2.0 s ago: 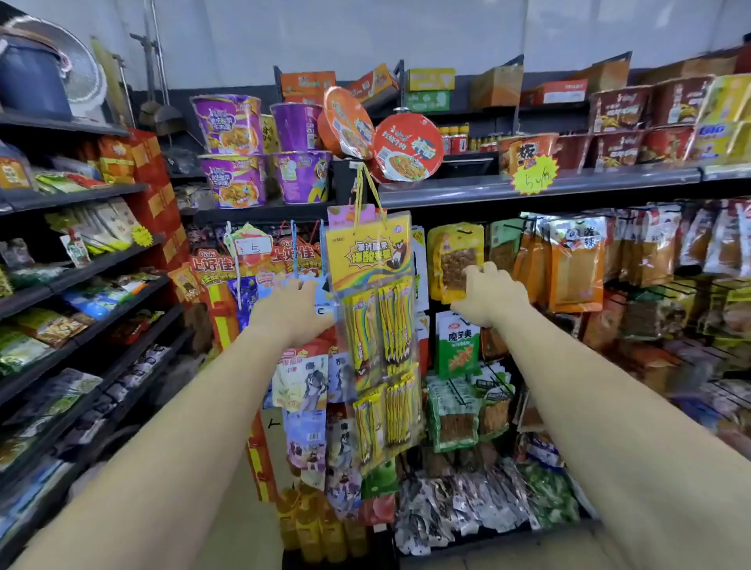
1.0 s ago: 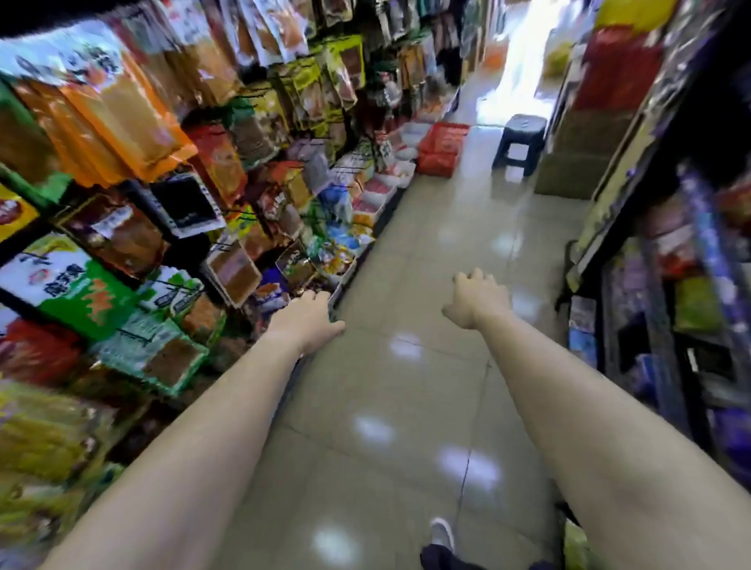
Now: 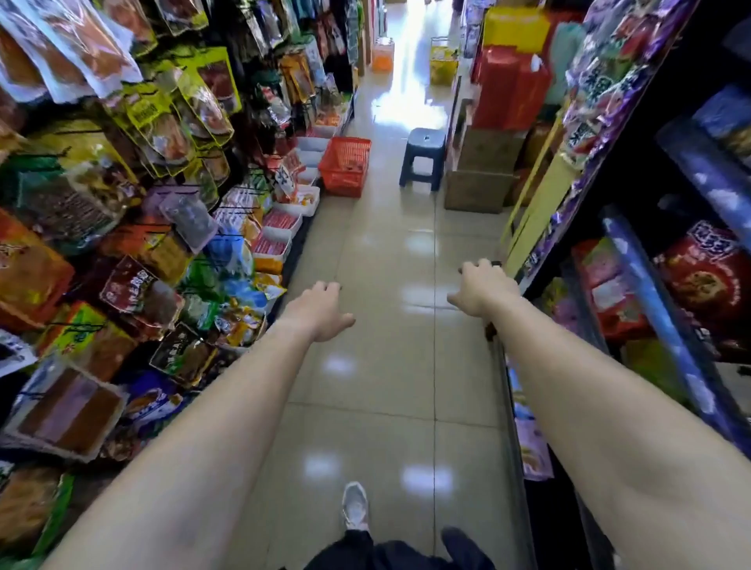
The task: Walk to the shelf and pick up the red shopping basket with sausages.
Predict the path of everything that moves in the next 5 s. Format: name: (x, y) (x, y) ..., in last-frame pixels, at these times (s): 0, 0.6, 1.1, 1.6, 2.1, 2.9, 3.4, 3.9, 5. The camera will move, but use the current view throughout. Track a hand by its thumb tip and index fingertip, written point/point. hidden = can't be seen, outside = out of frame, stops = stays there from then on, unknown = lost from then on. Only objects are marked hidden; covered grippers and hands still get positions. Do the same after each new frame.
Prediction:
left hand: (352, 315)/(335, 288) (365, 187)/(354, 174) (374, 120)/(364, 114) (369, 73)/(363, 72) (386, 53)/(378, 53) (375, 23)/(369, 23) (364, 16)/(359, 17) (354, 11)/(346, 15) (347, 55)/(338, 62)
right hand: (449, 294)/(464, 273) (436, 182)/(448, 172) (434, 115)/(443, 107) (412, 66)/(422, 61) (423, 50)/(430, 48) (407, 19)/(413, 19) (391, 15)/(396, 15) (369, 8)/(370, 9) (349, 47)/(343, 51)

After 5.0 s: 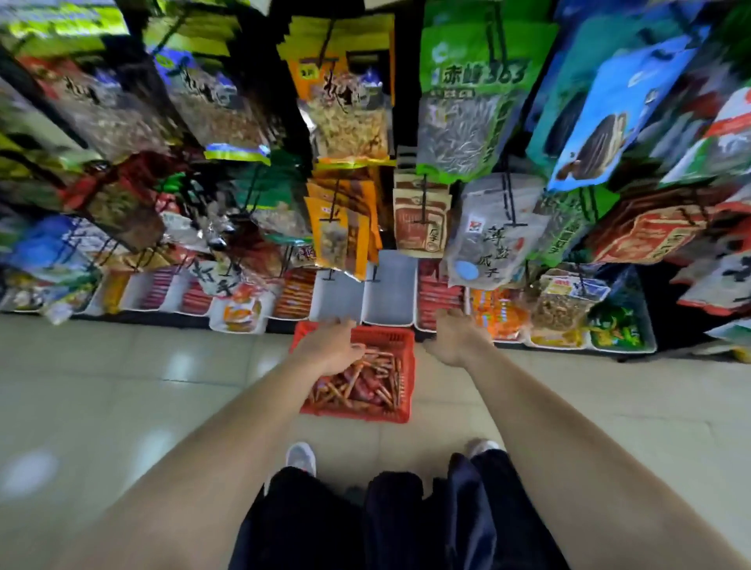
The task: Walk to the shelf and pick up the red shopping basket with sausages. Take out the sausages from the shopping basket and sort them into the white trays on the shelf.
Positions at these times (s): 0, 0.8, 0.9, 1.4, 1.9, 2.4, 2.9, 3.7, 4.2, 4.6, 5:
bunch of thin orange sausages: hidden hidden hidden hidden (367, 359) (371, 363) (374, 363) (376, 366) (385, 368) (384, 360) (384, 339)
bunch of thin orange sausages: hidden hidden hidden hidden (356, 372) (351, 361) (357, 357) (356, 359) (361, 359) (359, 347) (341, 342)
left hand: (363, 345)/(351, 320) (344, 404)/(338, 394) (339, 405)/(332, 394) (353, 384)/(345, 377) (361, 372)/(357, 369) (354, 358)/(349, 353) (361, 357)/(356, 351) (358, 368)/(353, 359) (364, 367)/(360, 358) (364, 355)/(358, 348) (344, 352)/(340, 342)
right hand: (425, 345)/(437, 323) (380, 404)/(389, 387) (383, 405)/(392, 388) (375, 382)/(382, 369) (367, 360)/(375, 347) (372, 365)/(376, 348) (367, 366)/(374, 371) (366, 368)/(376, 365) (375, 373)/(386, 361) (375, 369)/(381, 360) (383, 353)/(387, 336)

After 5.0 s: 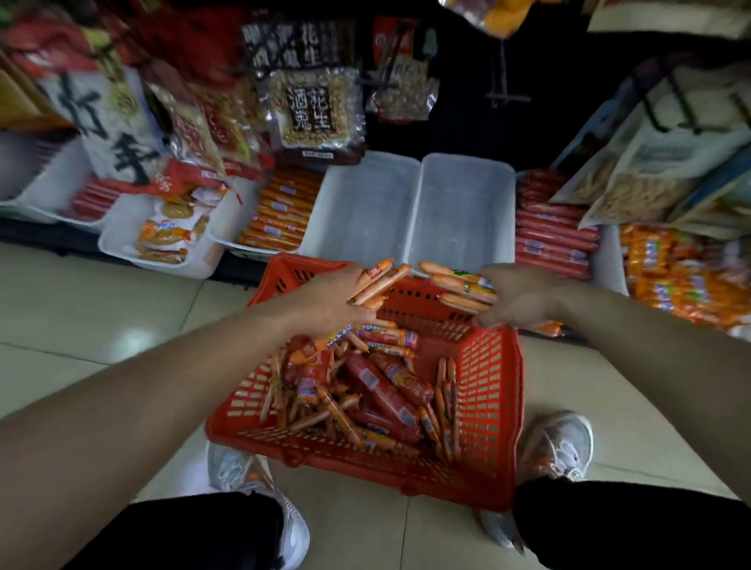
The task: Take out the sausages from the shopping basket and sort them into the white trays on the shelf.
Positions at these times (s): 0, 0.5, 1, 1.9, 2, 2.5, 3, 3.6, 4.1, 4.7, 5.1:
bunch of thin orange sausages: (475, 294) (453, 233) (445, 268) (452, 271) stops
bunch of thin orange sausages: (370, 289) (343, 244) (348, 236) (470, 234) (471, 242) (464, 229) (466, 218) (459, 247) (460, 251) (450, 249) (450, 249)
left hand: (376, 313)/(366, 290) (359, 258)/(353, 243) (362, 250)/(357, 240) (459, 244)/(465, 233) (461, 252)/(466, 243) (471, 257)/(466, 203) (470, 240)/(470, 202) (451, 246)/(469, 229) (455, 277)/(468, 235) (360, 309)/(358, 290) (324, 373)/(312, 350)
right hand: (471, 326)/(478, 292) (458, 256)/(460, 233) (434, 272)/(439, 264) (506, 271)/(519, 247) (508, 268)/(521, 253) (508, 267)/(516, 261) (507, 266)/(514, 261) (507, 267)/(516, 263) (506, 268)/(516, 266) (463, 225)/(474, 192) (390, 383)/(397, 355)

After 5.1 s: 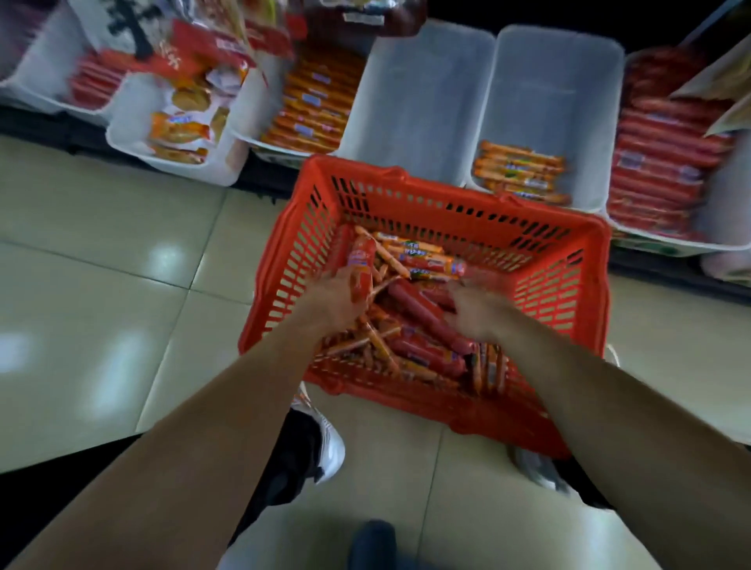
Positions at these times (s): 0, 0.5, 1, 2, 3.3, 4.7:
thick red sausage: (360, 270) (375, 269) (370, 244) (303, 124) (423, 138) (423, 138)
thick red sausage: (428, 315) (424, 316) (473, 268) (429, 123) (449, 142) (449, 142)
thick red sausage: (339, 250) (339, 250) (339, 250) (339, 250) (339, 250) (366, 246)
thick red sausage: (444, 294) (444, 294) (444, 294) (444, 294) (444, 294) (458, 284)
left hand: (364, 299)/(349, 273) (375, 304)/(350, 274) (364, 274)/(347, 242) (311, 158)/(296, 142) (382, 268)/(374, 261) (364, 280)/(346, 245)
right hand: (437, 314)/(445, 284) (425, 335)/(446, 313) (471, 293)/(486, 276) (426, 132)/(446, 127) (502, 267)/(497, 256) (462, 311)/(480, 300)

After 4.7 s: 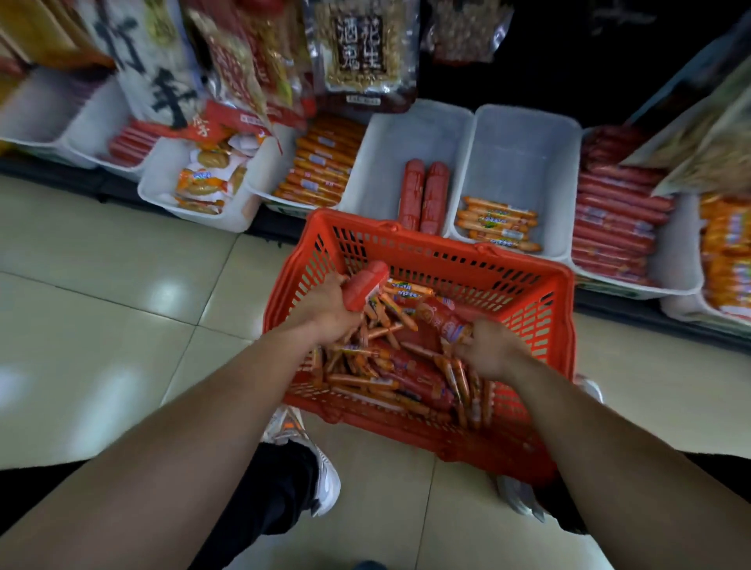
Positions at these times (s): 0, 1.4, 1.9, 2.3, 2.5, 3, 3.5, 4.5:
thick red sausage: (363, 288) (347, 169) (376, 175) (374, 183) stops
thick red sausage: (446, 322) (394, 189) stops
bunch of thin orange sausages: hidden hidden hidden hidden hidden (362, 333) (373, 342) (399, 326)
left hand: (361, 317)/(345, 285) (356, 190)/(338, 172) (382, 200)/(370, 182) (372, 251)/(367, 233) (366, 330)/(358, 312) (367, 371)/(361, 325) (374, 360)/(366, 346) (413, 337)/(407, 342)
right hand: (448, 346)/(466, 336) (449, 210)/(452, 197) (449, 221)/(459, 207) (481, 260)/(490, 236) (468, 320)/(474, 297) (422, 375)/(444, 343) (447, 377)/(456, 384) (439, 373)/(451, 373)

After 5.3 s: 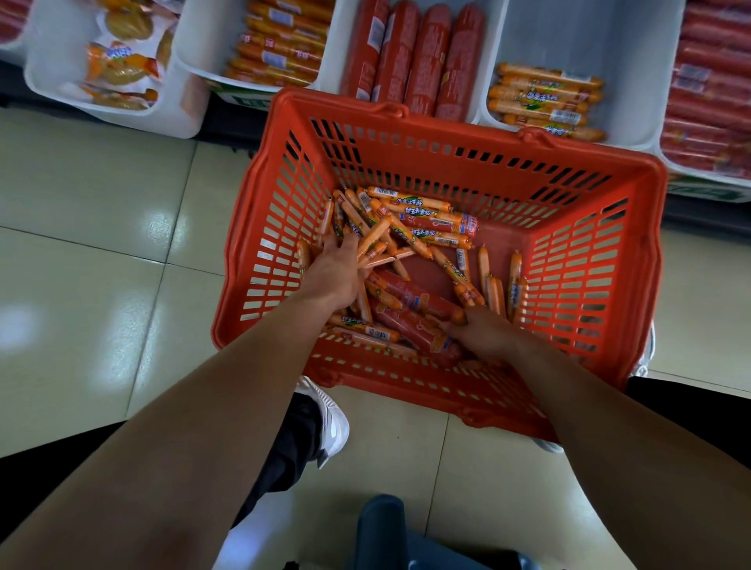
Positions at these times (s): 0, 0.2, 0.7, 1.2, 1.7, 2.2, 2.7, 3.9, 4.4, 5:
bunch of thin orange sausages: (373, 247) (377, 247) (375, 246) (373, 243) (379, 248) (372, 208) (399, 27) (416, 53) (422, 50) (416, 44)
bunch of thin orange sausages: (474, 294) (471, 282) (471, 275) (474, 280) (469, 278) (500, 229) outside (538, 104) (541, 94) (550, 83)
left hand: (366, 267)/(354, 236) (372, 270)/(363, 238) (381, 277)/(362, 232) (383, 257)/(368, 237) (392, 269)/(371, 230) (383, 246)/(368, 196) (419, 83)/outside (428, 93)/(416, 35) (433, 91)/(419, 30) (428, 83)/(411, 22)
right hand: (439, 317)/(450, 331) (454, 285)/(468, 296) (455, 296)/(501, 274) (456, 294)/(481, 286) (447, 300)/(469, 289) (475, 266)/(502, 256) outside (511, 61)/(509, 46) (506, 64)/(504, 65) (540, 55)/(532, 31)

